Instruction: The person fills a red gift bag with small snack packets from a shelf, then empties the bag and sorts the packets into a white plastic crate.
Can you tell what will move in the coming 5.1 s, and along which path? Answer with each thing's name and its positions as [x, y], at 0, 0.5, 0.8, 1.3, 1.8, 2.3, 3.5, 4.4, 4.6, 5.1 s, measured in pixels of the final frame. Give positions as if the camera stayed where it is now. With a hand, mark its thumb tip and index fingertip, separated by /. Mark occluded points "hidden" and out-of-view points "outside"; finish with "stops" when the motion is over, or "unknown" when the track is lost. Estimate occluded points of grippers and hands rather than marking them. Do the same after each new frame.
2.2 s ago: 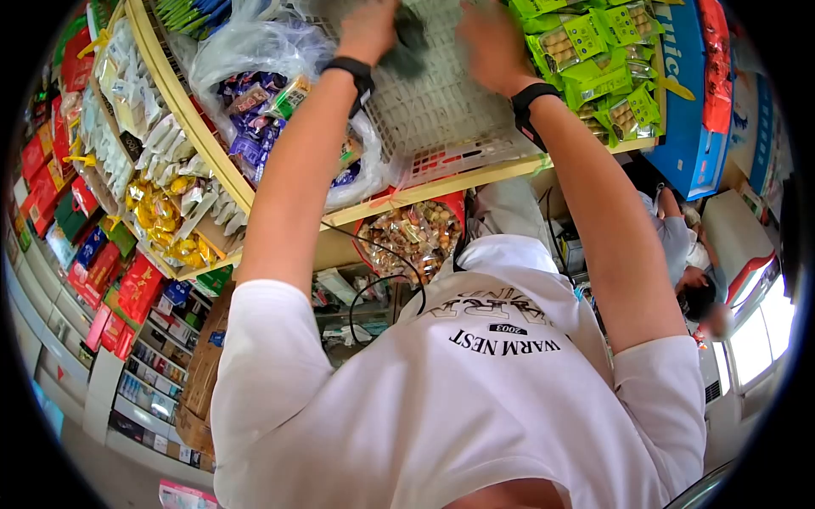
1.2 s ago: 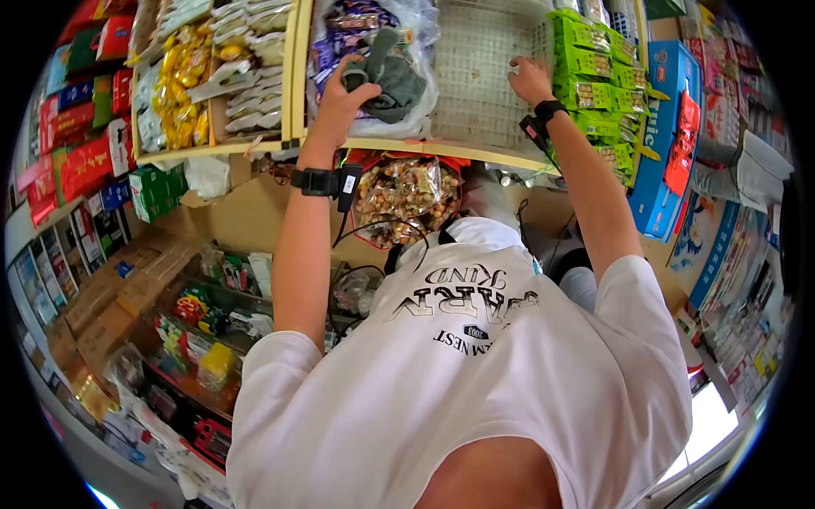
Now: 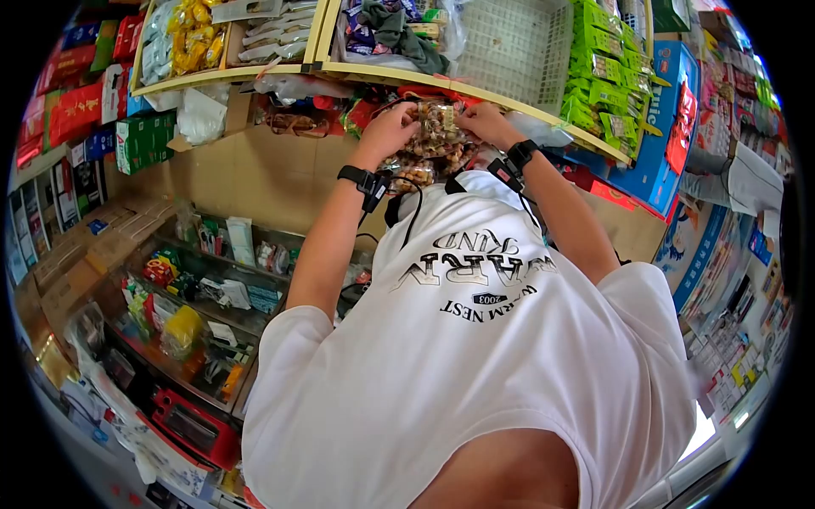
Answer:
bunch of clear snack packets: [436, 123] [503, 69] [532, 2] outside outside outside [498, 21] [490, 113] [503, 117] [509, 111]
left hand: [419, 124]/[416, 106] [502, 85]/[495, 62] [530, 6]/outside outside outside outside [456, 47]/[454, 43] [471, 108]/[465, 85] [442, 86]/[449, 97] [428, 114]/[421, 101]
right hand: [455, 119]/[468, 130] [525, 69]/[527, 71] [535, 53]/[542, 46] [531, 52]/[532, 43] [546, 2]/[549, 2] [537, 5]/[544, 6] [514, 16]/[499, 12] [510, 74]/[469, 74] [524, 76]/[487, 78] [530, 73]/[499, 83]

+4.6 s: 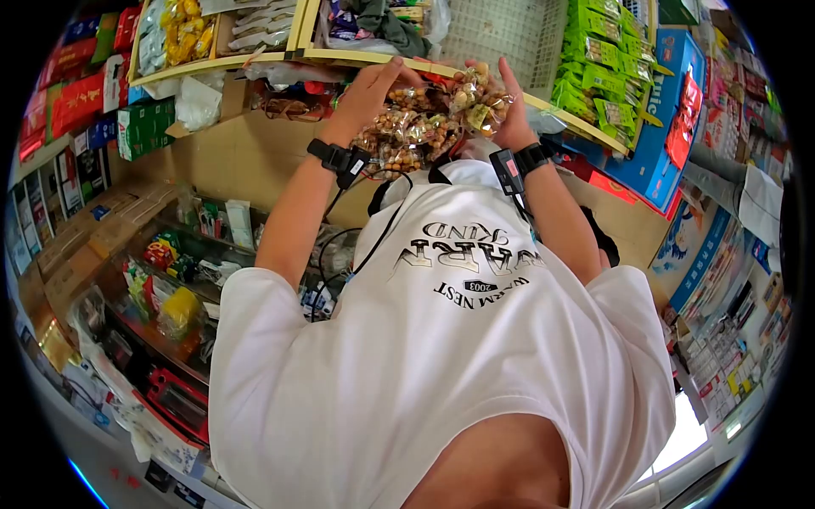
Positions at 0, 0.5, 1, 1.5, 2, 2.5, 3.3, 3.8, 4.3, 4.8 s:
bunch of clear snack packets: [480, 99] [489, 94] [437, 92] [453, 88] [471, 86] [431, 82] [450, 68] [444, 73] [411, 77] [459, 66]
left hand: [408, 69]/[420, 80] [409, 97]/[400, 84] [418, 79]/[395, 70] [390, 55]/[403, 62] [390, 114]/[398, 86] [401, 96]/[387, 46] [378, 109]/[361, 102] [340, 92]/[324, 80] [370, 88]/[355, 37] [466, 81]/[421, 11]
right hand: [503, 56]/[464, 60] [512, 54]/[478, 65] [450, 46]/[415, 57] [459, 40]/[419, 59] [490, 37]/[443, 50] [469, 40]/[419, 48] [468, 15]/[412, 32] [463, 27]/[418, 44] [451, 29]/[401, 36] [487, 33]/[456, 28]

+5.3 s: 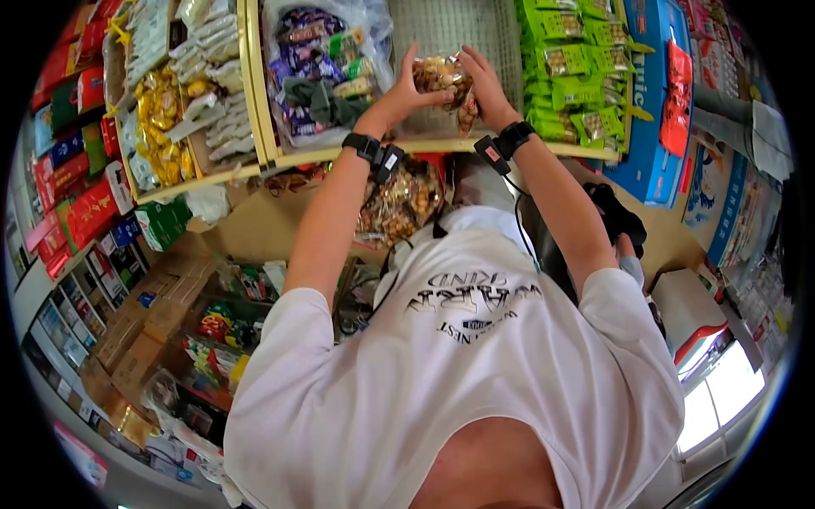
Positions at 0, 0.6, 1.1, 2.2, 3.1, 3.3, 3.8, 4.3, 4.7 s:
bunch of clear snack packets: [444, 84] outside outside outside outside outside outside outside [418, 39]
left hand: [453, 96]/[414, 42] [437, 28]/[401, 1] [427, 30]/[390, 8] [423, 9]/[386, 3] [415, 6]/[412, 10] [414, 11]/[413, 14] [353, 46]/[363, 42] [307, 139]/[313, 131] [319, 196]/[315, 186]
right hand: [464, 52]/[460, 47] outside [450, 10]/[466, 16] outside [427, 10]/outside [435, 13]/outside [435, 10]/outside [439, 15]/outside [467, 27]/[477, 17]

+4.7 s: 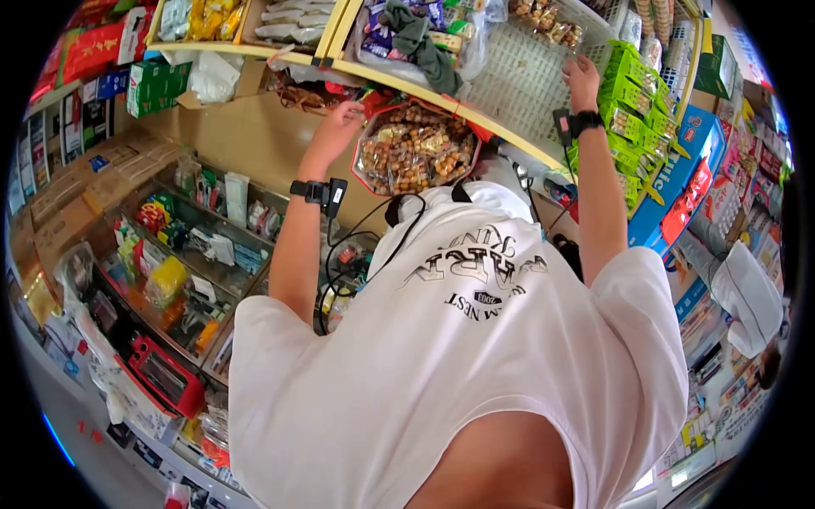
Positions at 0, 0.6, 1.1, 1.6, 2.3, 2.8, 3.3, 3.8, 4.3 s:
bunch of clear snack packets: hidden hidden hidden [393, 138] [433, 129] [425, 139] [424, 141] [463, 146] [458, 133]
left hand: [363, 115]/[360, 104] [391, 164]/[381, 123] [378, 148]/[355, 116] [363, 136]/[345, 111] [398, 149]/[394, 120] [385, 149]/[381, 121] [418, 151]/[415, 108] [409, 183]/[407, 161] [452, 158]/[460, 119]
right hand: [565, 56]/[574, 53] [424, 160]/[412, 127] [419, 140]/[414, 125] [406, 148]/[407, 128] [427, 123]/[429, 106] [432, 124]/[429, 120] [432, 114]/[426, 110] [469, 129]/[459, 117] [505, 101]/[457, 101]

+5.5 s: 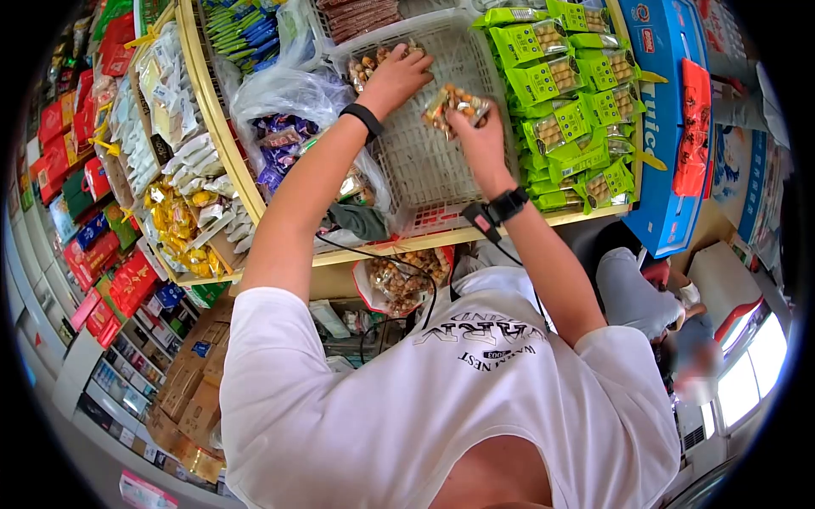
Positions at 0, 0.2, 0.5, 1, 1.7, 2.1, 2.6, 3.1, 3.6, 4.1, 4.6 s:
bunch of clear snack packets: [456, 109] [441, 71] [432, 63] [416, 52] [414, 48] [425, 55] [454, 57] [457, 54] [450, 52] [460, 51] [447, 50]
single clear snack packet: hidden hidden hidden hidden hidden hidden hidden hidden hidden [427, 53] [349, 99]
left hand: [415, 76]/[427, 73] [404, 73]/[409, 66] [392, 81]/[405, 72] [389, 83]/[414, 79] [411, 74]/[409, 76] [427, 72]/[411, 65] [430, 70]/[425, 29] [415, 60]/[422, 29] [433, 69]/[412, 35] [433, 66]/[411, 39] [363, 106]/[340, 91]
right hand: [448, 109]/[462, 100] [436, 70]/[453, 61] [424, 66]/[449, 49] [413, 58]/[438, 35] [408, 60]/[436, 37] [428, 71]/[440, 32] [453, 90]/[474, 67] [471, 69]/[460, 67] [466, 58]/[457, 62] [449, 58]/[444, 59] [431, 57]/[435, 65]

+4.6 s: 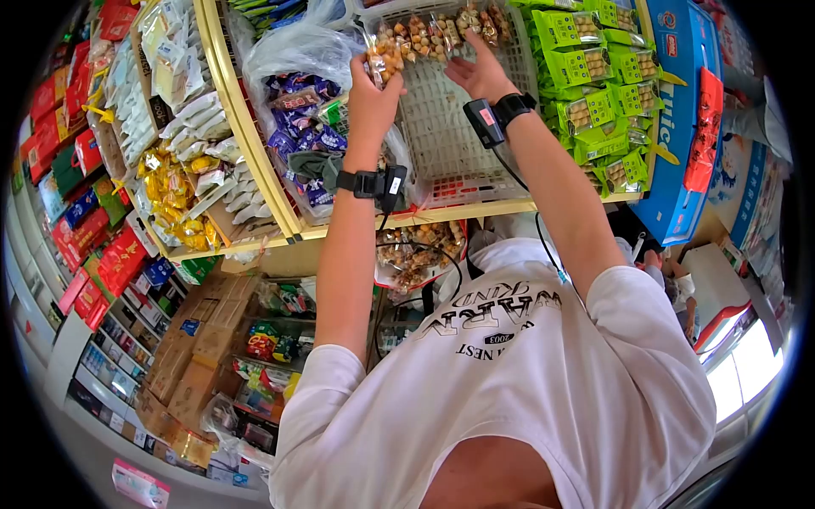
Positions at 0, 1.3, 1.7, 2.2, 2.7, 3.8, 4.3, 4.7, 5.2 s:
single clear snack packet: [383, 60] [394, 90] [382, 101] [390, 133] [351, 256] [399, 269] hidden hidden hidden
left hand: [399, 68]/[373, 51] [410, 100]/[384, 86] [397, 109]/[372, 95] [401, 142]/[377, 127] [359, 265]/[340, 245] [397, 274]/[388, 256] [403, 265]/[398, 245] [402, 253]/[394, 232] [400, 254]/[390, 232]
right hand: [466, 30]/[465, 39] [422, 59]/[415, 60] [420, 57]/[414, 60] [480, 103]/[473, 101] [461, 166]/[453, 158] [450, 205]/[448, 206] [490, 58]/[482, 47] [475, 21]/[474, 19] [478, 43]/[472, 50]

